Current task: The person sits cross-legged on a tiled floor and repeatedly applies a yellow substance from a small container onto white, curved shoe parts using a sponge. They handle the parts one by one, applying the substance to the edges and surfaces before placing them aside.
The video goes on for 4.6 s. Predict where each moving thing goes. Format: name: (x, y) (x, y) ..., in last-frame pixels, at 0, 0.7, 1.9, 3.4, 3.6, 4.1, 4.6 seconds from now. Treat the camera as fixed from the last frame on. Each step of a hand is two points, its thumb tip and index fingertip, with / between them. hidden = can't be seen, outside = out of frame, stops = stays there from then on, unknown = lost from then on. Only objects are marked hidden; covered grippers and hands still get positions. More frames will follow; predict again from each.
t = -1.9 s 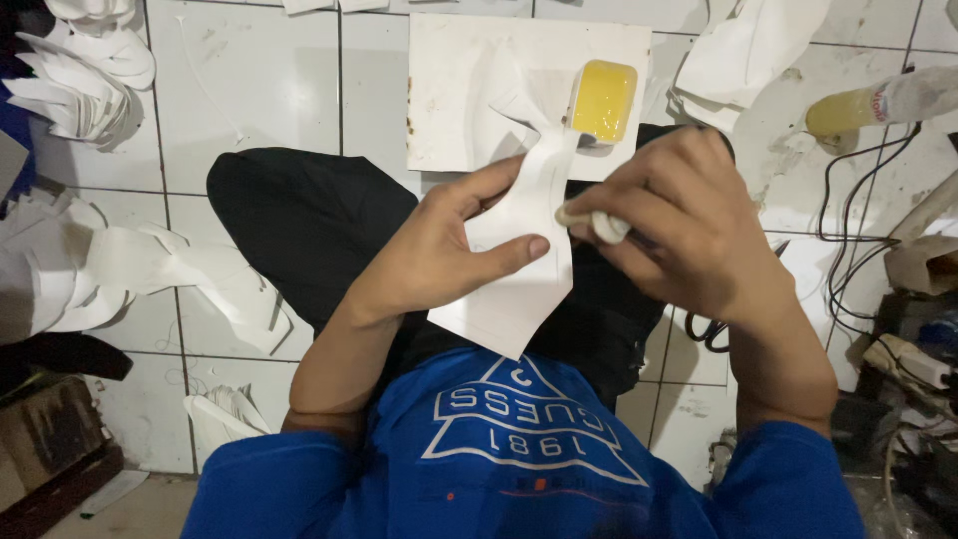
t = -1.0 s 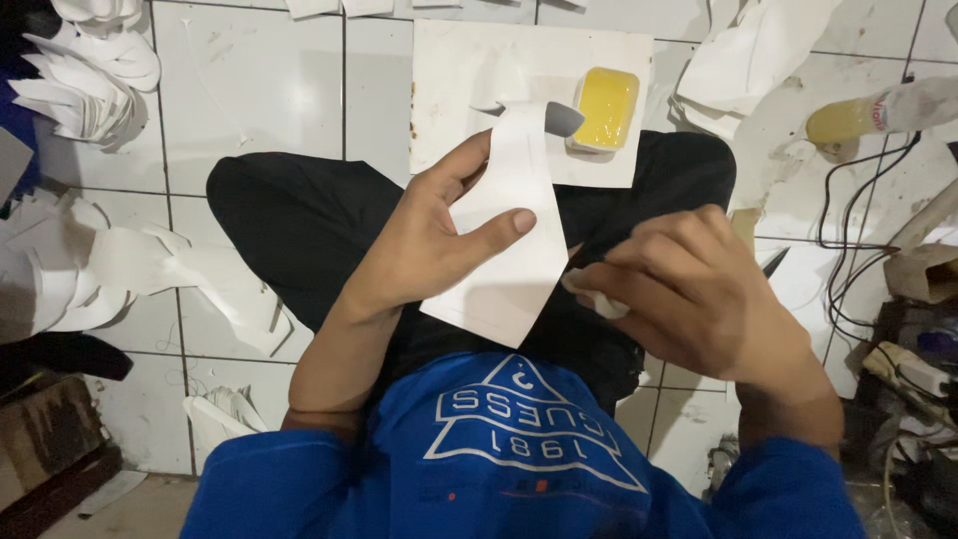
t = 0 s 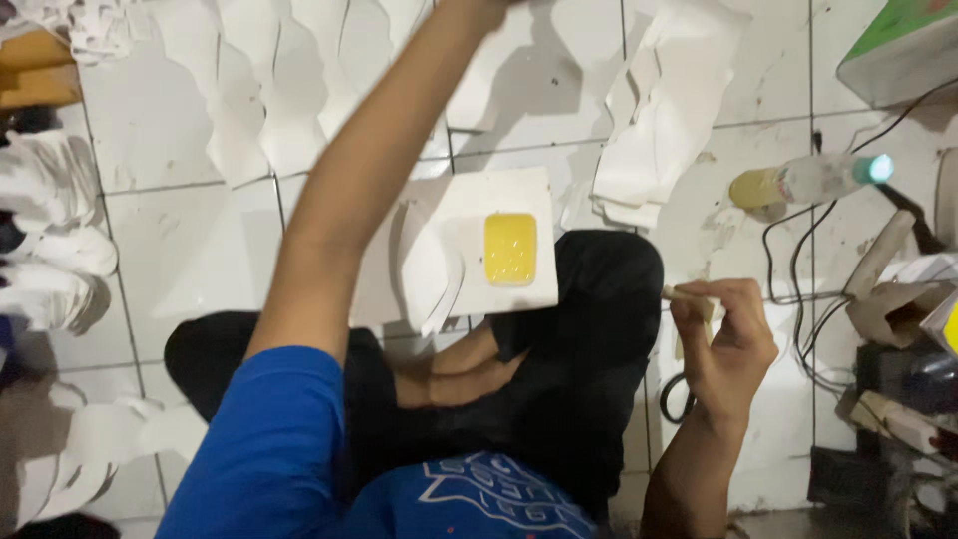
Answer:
small glue sponge: (692, 301) (683, 314) (534, 251) (538, 260) (528, 245) (545, 250) (528, 299)
long wavy white shoe part: (482, 67) (546, 52) (517, 172) stops
leaf-shaped white shoe part: (431, 266) (431, 266) (431, 266) (431, 266) (431, 266) (431, 266) (397, 287)
left hand: outside/(550, 1) (517, 104)/(505, 100) (452, 285)/(392, 241) (428, 280)/(388, 259) (426, 280)/(388, 260) (425, 280)/(387, 261) (387, 277)/(373, 278)
right hand: (676, 297)/(686, 293) (669, 305)/(672, 305) (522, 254)/(525, 244) (514, 251)/(527, 246) (511, 241)/(522, 238) (520, 240)/(533, 235) (517, 307)/(523, 300)

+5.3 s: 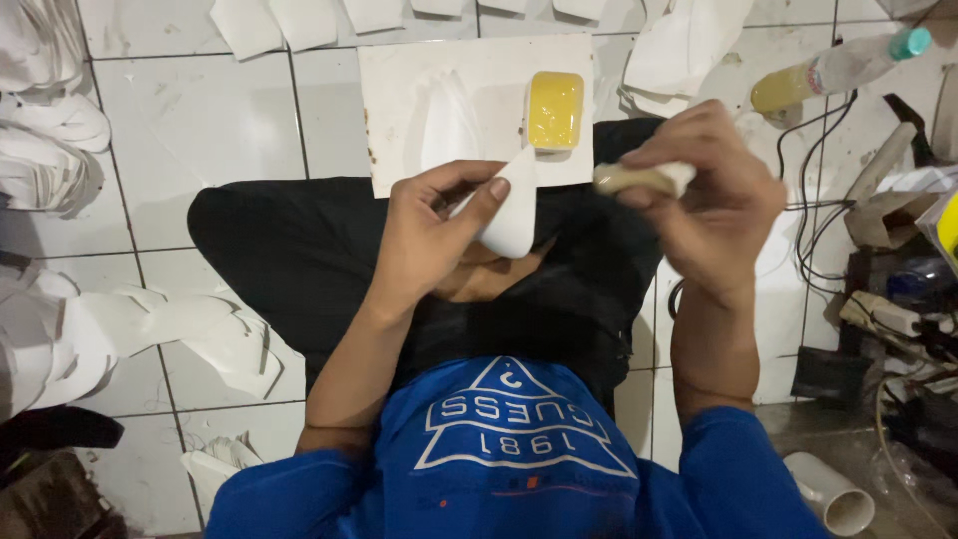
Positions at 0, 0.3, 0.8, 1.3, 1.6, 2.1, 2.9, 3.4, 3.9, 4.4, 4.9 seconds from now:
small glue sponge: (641, 180) (604, 206) (591, 239) (600, 240) (597, 243) (606, 211) (582, 267) (612, 227) (592, 247) (596, 226) (603, 199)
leaf-shaped white shoe part: (506, 210) (523, 243) (528, 264) (537, 270) (539, 264) (538, 277) (527, 250) (535, 266) (529, 252) (527, 255) (541, 250)
left hand: (502, 187)/(508, 172) (530, 215)/(540, 189) (537, 235)/(547, 209) (542, 244)/(550, 220) (534, 231)/(545, 212) (541, 244)/(551, 220) (521, 211)/(523, 202) (535, 247)/(538, 240) (521, 225)/(520, 218) (526, 235)/(530, 207) (537, 236)/(541, 223)
right hand: (623, 196)/(632, 165) (589, 205)/(591, 190) (571, 235)/(579, 223) (582, 239)/(582, 225) (585, 243)/(578, 228) (581, 214)/(591, 198) (570, 276)/(562, 256) (591, 227)/(594, 212) (586, 245)/(575, 229) (590, 235)/(580, 208) (592, 206)/(582, 186)

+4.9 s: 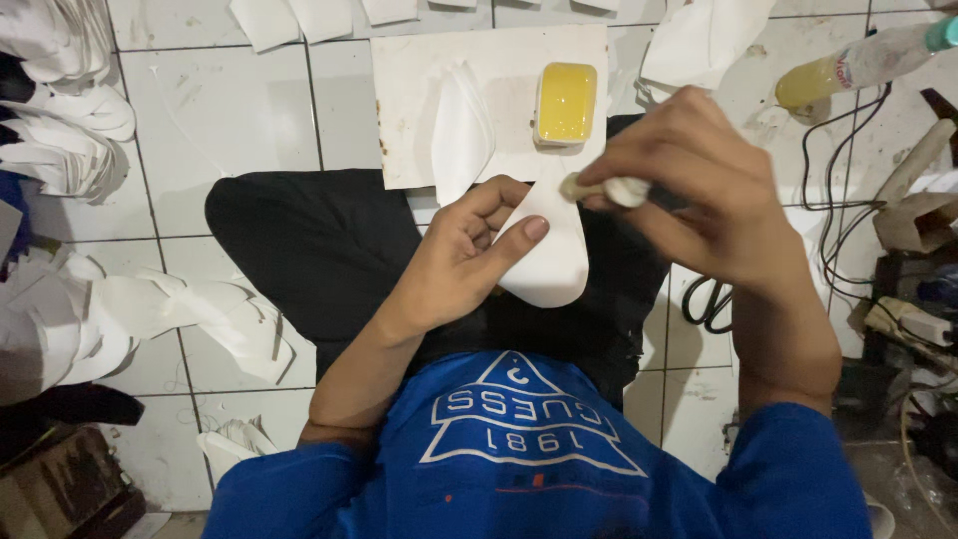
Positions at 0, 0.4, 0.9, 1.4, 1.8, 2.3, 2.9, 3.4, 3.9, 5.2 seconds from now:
small glue sponge: (606, 190) (629, 281) (601, 243) (593, 224) (592, 267) (607, 216) (605, 238) (768, 190) (578, 233) (571, 251)
leaf-shaped white shoe part: (545, 243) (529, 214) (523, 223) (530, 226) (518, 216) (539, 227) (539, 257) (496, 177) (509, 196) (512, 187)
left hand: (540, 227)/(545, 215) (504, 189)/(501, 180) (530, 239)/(536, 215) (540, 239)/(549, 206) (523, 228)/(531, 198) (546, 241)/(550, 211) (541, 278)/(543, 196) (494, 199)/(483, 139) (521, 221)/(530, 199) (522, 234)/(519, 196)
right hand: (595, 197)/(585, 176) (615, 304)/(600, 285) (605, 239)/(582, 226) (611, 199)/(577, 199) (611, 242)/(571, 255) (631, 194)/(592, 193) (619, 207)/(587, 212) (735, 182)/(759, 160) (592, 219)/(565, 218) (567, 246)/(551, 234)

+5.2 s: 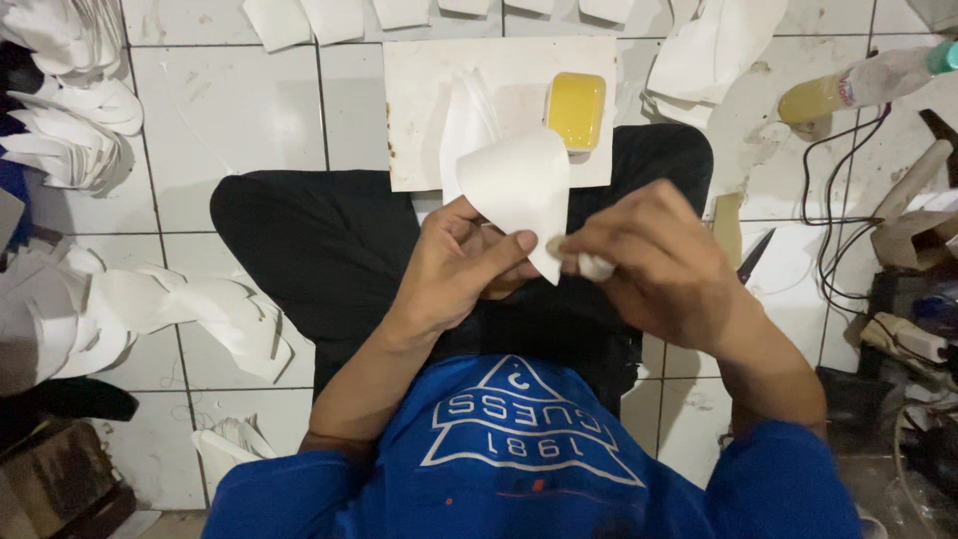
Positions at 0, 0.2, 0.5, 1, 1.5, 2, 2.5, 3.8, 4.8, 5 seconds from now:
small glue sponge: (579, 259) (598, 217) (596, 239) (580, 265) (559, 279) (599, 279) (596, 227) (623, 228) (624, 205) (630, 208)
leaf-shaped white shoe part: (521, 195) (529, 202) (531, 201) (520, 186) (504, 167) (512, 167) (514, 163) (218, 30) outside outside
left hand: (530, 241)/(527, 204) (536, 247)/(539, 205) (538, 246)/(538, 204) (530, 226)/(524, 188) (516, 214)/(511, 184) (521, 217)/(517, 187) (529, 211)/(524, 181) (223, 35)/(213, 35) outside outside
right hand: (575, 255)/(561, 242) (592, 208)/(585, 199) (579, 240)/(578, 232) (585, 254)/(567, 263) (555, 277)/(547, 280) (574, 258)/(562, 259) (595, 239)/(583, 220) (613, 225)/(616, 226) (616, 206)/(616, 203) (620, 208)/(621, 206)

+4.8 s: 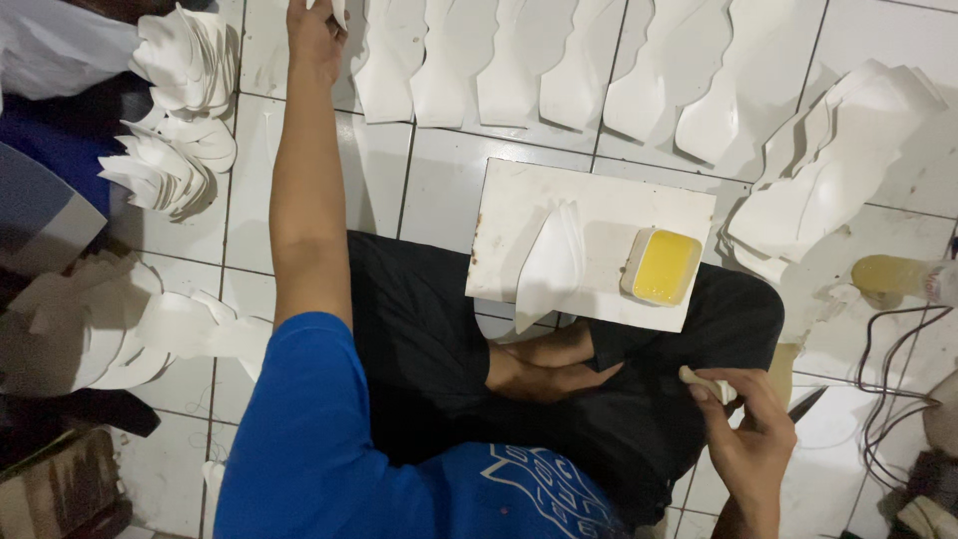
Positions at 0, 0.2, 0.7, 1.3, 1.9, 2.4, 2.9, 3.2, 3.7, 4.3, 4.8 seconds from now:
small glue sponge: (707, 385) (711, 388) (713, 384) (713, 382) (752, 390) (693, 315) (691, 281) (670, 253) (681, 318) (732, 326) (708, 334)
leaf-shaped white shoe part: (332, 9) (354, 25) (327, 7) (343, 32) (347, 48) hidden hidden hidden hidden hidden hidden
leaf-shaped white shoe part: (551, 266) (551, 266) (551, 266) (551, 266) (551, 266) (551, 266) (551, 266) (551, 266) (564, 283) (531, 332) (548, 263)
left hand: (335, 4)/outside (343, 30)/(336, 10) (315, 11)/outside (328, 50)/(325, 39) (351, 133)/(345, 131) (416, 231)/(422, 235) (466, 243)/(472, 243) (540, 262)/(520, 249) (550, 251)/(538, 261) (537, 298)/(558, 283) (552, 252)/(549, 243)
right hand: (698, 382)/(698, 380) (701, 384)/(702, 382) (705, 384)/(707, 380) (704, 382)/(704, 377) (739, 379)/(748, 386) (680, 314)/(696, 305) (679, 282)/(690, 280) (666, 258)/(676, 257) (669, 319)/(684, 310) (718, 322)/(735, 322) (699, 331)/(710, 330)

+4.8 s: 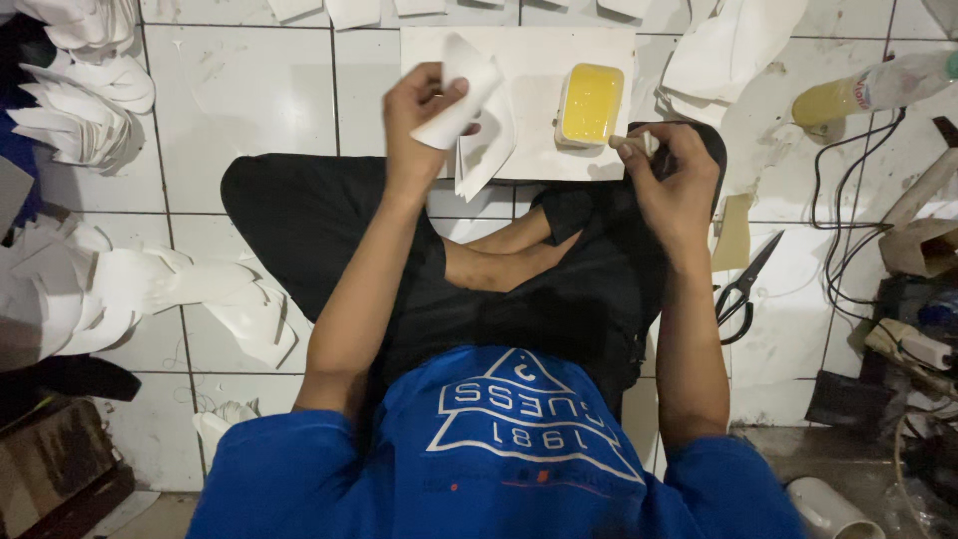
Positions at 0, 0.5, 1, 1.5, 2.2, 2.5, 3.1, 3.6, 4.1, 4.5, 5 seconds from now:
small glue sponge: (633, 144) (634, 136) (643, 140) (636, 136) (647, 181) (637, 203) (637, 225) (646, 230) (643, 233) (644, 199) (619, 225)
leaf-shaped white shoe part: (461, 93) (487, 122) (472, 136) (472, 111) (539, 197) (561, 216) (560, 258) (562, 266) (571, 238) (577, 254) (570, 225)
left hand: (465, 83)/(463, 81) (490, 117)/(468, 94) (463, 144)/(475, 139) (481, 90)/(447, 78) (545, 174)/(556, 172) (569, 198)/(577, 162) (583, 227)/(587, 204) (585, 236)/(586, 217) (563, 208)/(566, 199) (577, 219)/(585, 210) (558, 197)/(560, 191)
right hand: (624, 144)/(634, 138) (625, 136)/(639, 131) (628, 142)/(643, 132) (627, 135)/(638, 130) (624, 188)/(643, 165) (614, 206)/(634, 188) (613, 231)/(622, 216) (619, 230)/(622, 224) (623, 233)/(627, 218) (628, 204)/(642, 194) (602, 221)/(605, 211)

